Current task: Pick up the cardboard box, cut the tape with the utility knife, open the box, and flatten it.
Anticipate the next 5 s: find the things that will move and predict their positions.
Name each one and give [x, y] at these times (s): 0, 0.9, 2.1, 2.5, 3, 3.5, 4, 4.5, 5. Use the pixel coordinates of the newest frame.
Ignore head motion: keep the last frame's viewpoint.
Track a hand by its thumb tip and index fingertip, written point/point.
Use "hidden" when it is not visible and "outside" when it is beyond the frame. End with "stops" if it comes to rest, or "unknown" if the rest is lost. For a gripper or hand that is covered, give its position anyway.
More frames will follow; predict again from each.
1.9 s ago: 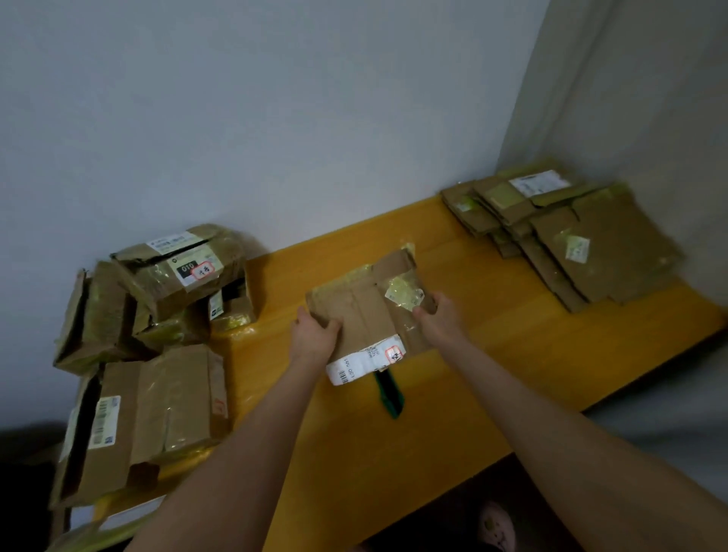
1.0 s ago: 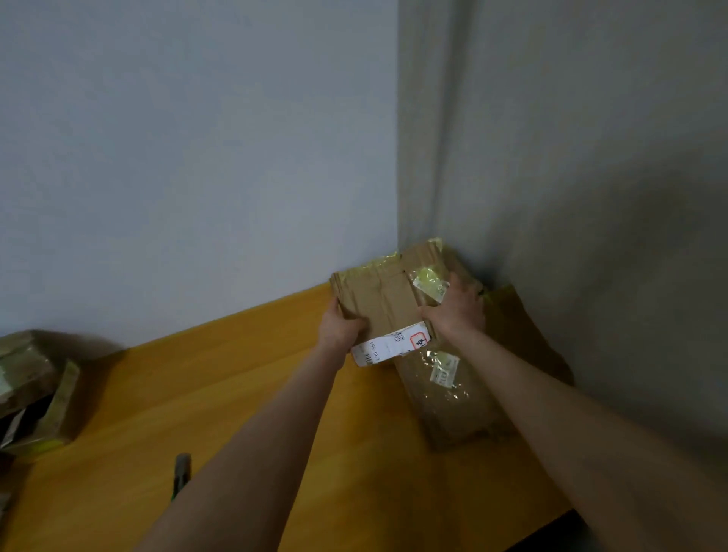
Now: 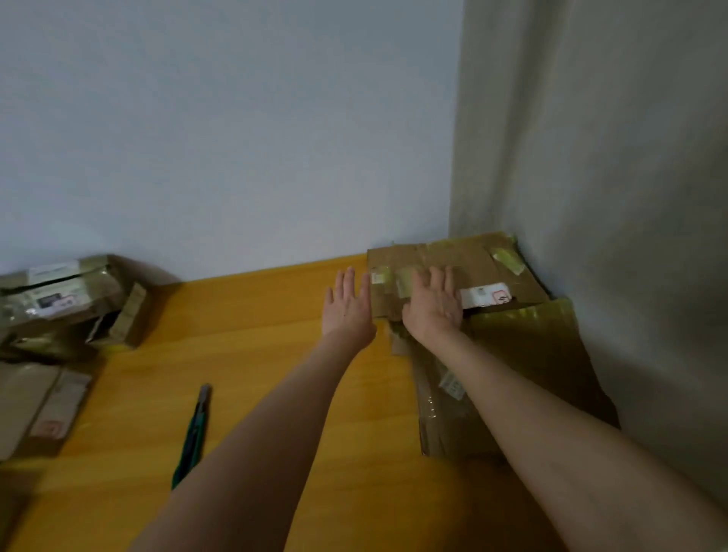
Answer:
taped cardboard box with Mi logo: [63, 298] [63, 298] [66, 280] [93, 342] [119, 401] [163, 411] [144, 411] [109, 397] [114, 405]
green utility knife: [192, 438] [192, 438] [192, 438] [192, 438] [192, 438] [192, 438] [165, 424] [54, 443] [48, 443]
left hand: [369, 316]/[360, 267] [1, 456]/[4, 418] outside outside/[16, 343] [38, 402]/[55, 399] [102, 403]/[104, 381] [83, 412]/[101, 397] [42, 409]/[52, 390] [44, 416]/[66, 390]
right hand: [409, 300]/[417, 263] [44, 425]/[35, 407] outside/[37, 310] [36, 387]/[81, 342] [79, 401]/[99, 392] [148, 421]/[188, 407] [146, 420]/[164, 427] [31, 433]/[67, 392] [27, 444]/[53, 399]

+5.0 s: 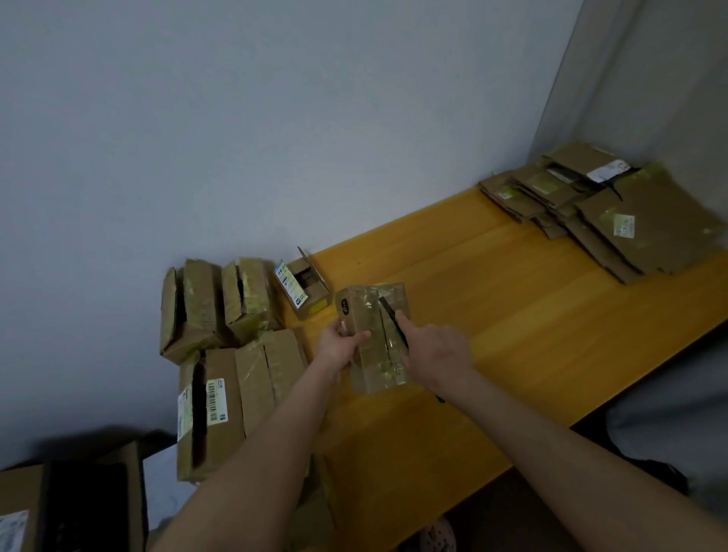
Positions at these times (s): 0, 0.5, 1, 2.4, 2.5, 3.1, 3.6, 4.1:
taped cardboard box with Mi logo: [373, 337] [372, 334] [358, 295] [372, 288] [373, 289] [379, 319] [372, 328] [372, 329]
green utility knife: [406, 339] [414, 355] [417, 349] [420, 292] [425, 283] [440, 296] [464, 325] [471, 332]
left hand: [371, 331]/[352, 320] [368, 331]/[352, 320] [354, 293]/[329, 287] [360, 251]/[330, 235] [365, 249]/[336, 239] [372, 338]/[340, 292] [391, 359]/[380, 293] [387, 357]/[380, 294]
right hand: [399, 339]/[397, 299] [400, 345]/[399, 326] [406, 347]/[396, 325] [418, 301]/[413, 309] [422, 296]/[416, 303] [432, 302]/[429, 312] [439, 332]/[446, 321] [445, 342]/[442, 318]

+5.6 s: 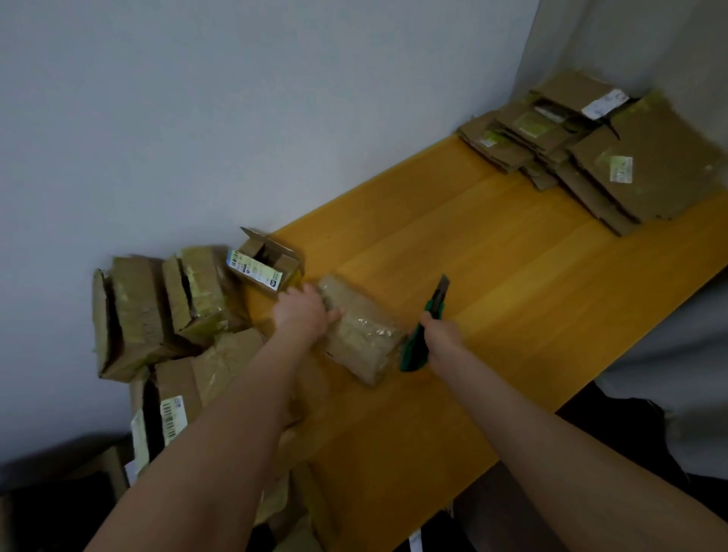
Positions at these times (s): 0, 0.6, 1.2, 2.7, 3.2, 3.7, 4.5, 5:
taped cardboard box with Mi logo: [358, 329] [350, 329] [346, 331] [352, 347] [363, 347] [362, 348] [351, 297] [348, 284]
green utility knife: [424, 326] [433, 331] [434, 342] [415, 343] [406, 321] stops
left hand: [343, 309]/[303, 288] [375, 362]/[363, 285] [372, 360]/[353, 287] [349, 343]/[317, 300] [365, 347]/[321, 307] [358, 343]/[330, 321] [320, 273]/[325, 282] [303, 255]/[313, 257]
right hand: [419, 314]/[419, 323] [414, 316]/[428, 298] [422, 330]/[413, 302] [401, 326]/[419, 326] [364, 344]/[384, 344] [367, 340]/[383, 346] [371, 290]/[383, 291] [400, 277]/[389, 286]

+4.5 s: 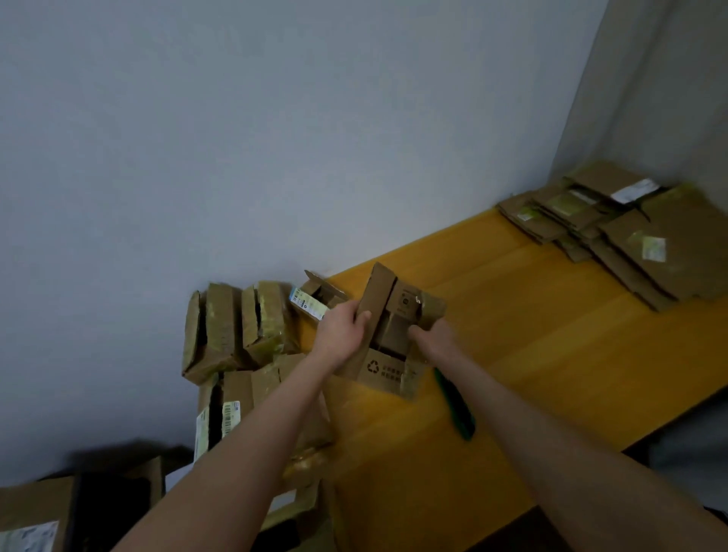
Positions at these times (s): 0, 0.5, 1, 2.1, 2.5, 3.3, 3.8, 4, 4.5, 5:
taped cardboard box with Mi logo: [390, 332] [388, 320] [383, 349] [379, 346] [375, 343] [367, 331] [383, 338] [387, 333] [390, 344] [383, 312]
green utility knife: [454, 402] [454, 402] [451, 390] [460, 387] [453, 389] [442, 396] [462, 395] [464, 412] stops
left hand: [367, 307]/[371, 316] [356, 291]/[363, 294] [384, 312]/[388, 306] [401, 358]/[405, 357] [394, 361]/[399, 354] [381, 342]/[389, 336] [372, 350]/[371, 325] [380, 335]/[346, 327] [392, 345]/[369, 357] [332, 301]/[331, 310]
right hand: [407, 329]/[418, 333] [433, 319]/[423, 326] [444, 357]/[456, 350] [459, 390]/[450, 359] [453, 392]/[442, 366] [436, 396]/[435, 367] [437, 337]/[456, 328] [385, 314]/[412, 299] [416, 349]/[411, 356] [429, 332]/[422, 325]

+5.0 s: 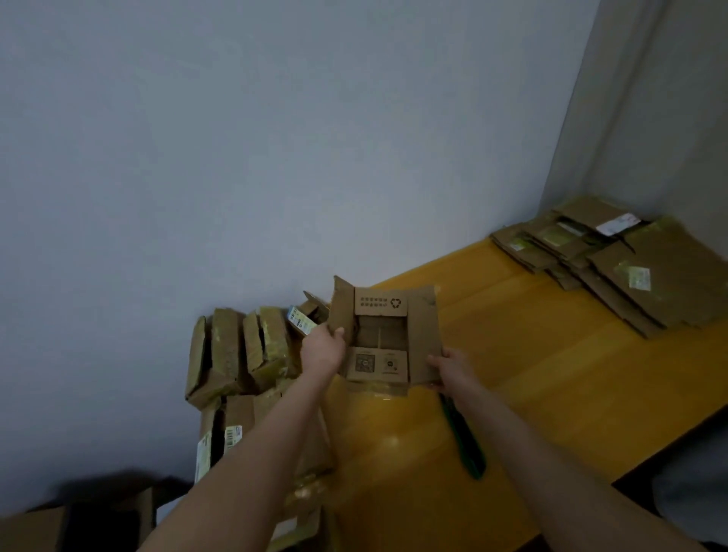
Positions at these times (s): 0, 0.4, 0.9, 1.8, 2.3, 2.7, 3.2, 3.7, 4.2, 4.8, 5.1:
taped cardboard box with Mi logo: [383, 337] [388, 353] [380, 352] [399, 367] [389, 369] [394, 365] [409, 355] [421, 349] [402, 350] [385, 342] [378, 347]
left hand: [335, 326]/[334, 335] [352, 318]/[345, 341] [332, 318]/[310, 304] [348, 325]/[356, 332] [356, 339]/[351, 327] [370, 362]/[324, 320] [382, 352]/[359, 340] [376, 349]/[375, 369] [353, 326]/[363, 341] [325, 309]/[322, 302] [366, 351]/[317, 341]
right hand: [427, 357]/[421, 350] [421, 340]/[441, 285] [441, 312]/[440, 336] [454, 337]/[447, 352] [431, 332]/[432, 335] [426, 348]/[436, 323] [399, 351]/[418, 363] [424, 349]/[433, 358] [439, 348]/[481, 300] [437, 316]/[435, 340] [425, 320]/[425, 344]

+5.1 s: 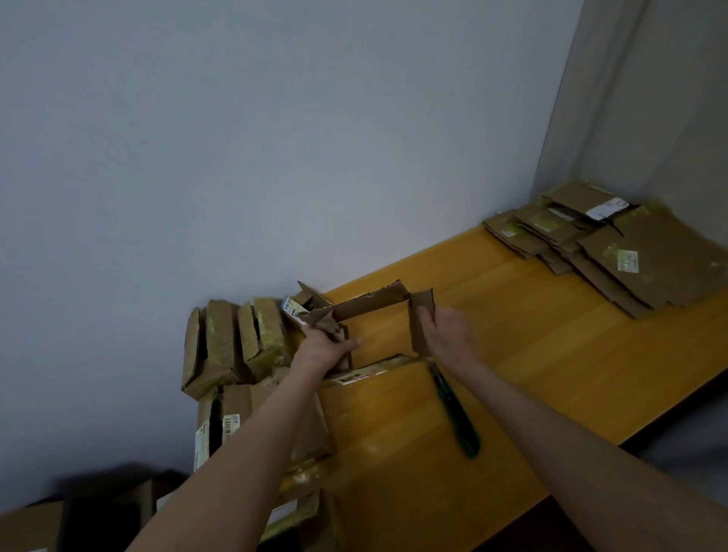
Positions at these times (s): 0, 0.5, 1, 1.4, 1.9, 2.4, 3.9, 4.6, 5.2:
taped cardboard box with Mi logo: [373, 333] [389, 320] [394, 329] [359, 342] [393, 383] [408, 386] [407, 390] [403, 391] [437, 328]
left hand: [361, 338]/[313, 330] [327, 316]/[338, 325] [346, 353]/[355, 335] [313, 335]/[304, 332] [360, 365]/[350, 361] [393, 374]/[384, 344] [408, 396]/[393, 377] [382, 402]/[358, 375] [385, 329]/[378, 339]
right hand: [419, 305]/[419, 329] [455, 305]/[450, 312] [441, 334]/[446, 341] [421, 344]/[426, 342] [422, 390]/[432, 367] [399, 388]/[408, 351] [415, 382]/[420, 356] [430, 397]/[464, 355] [496, 311]/[508, 300]

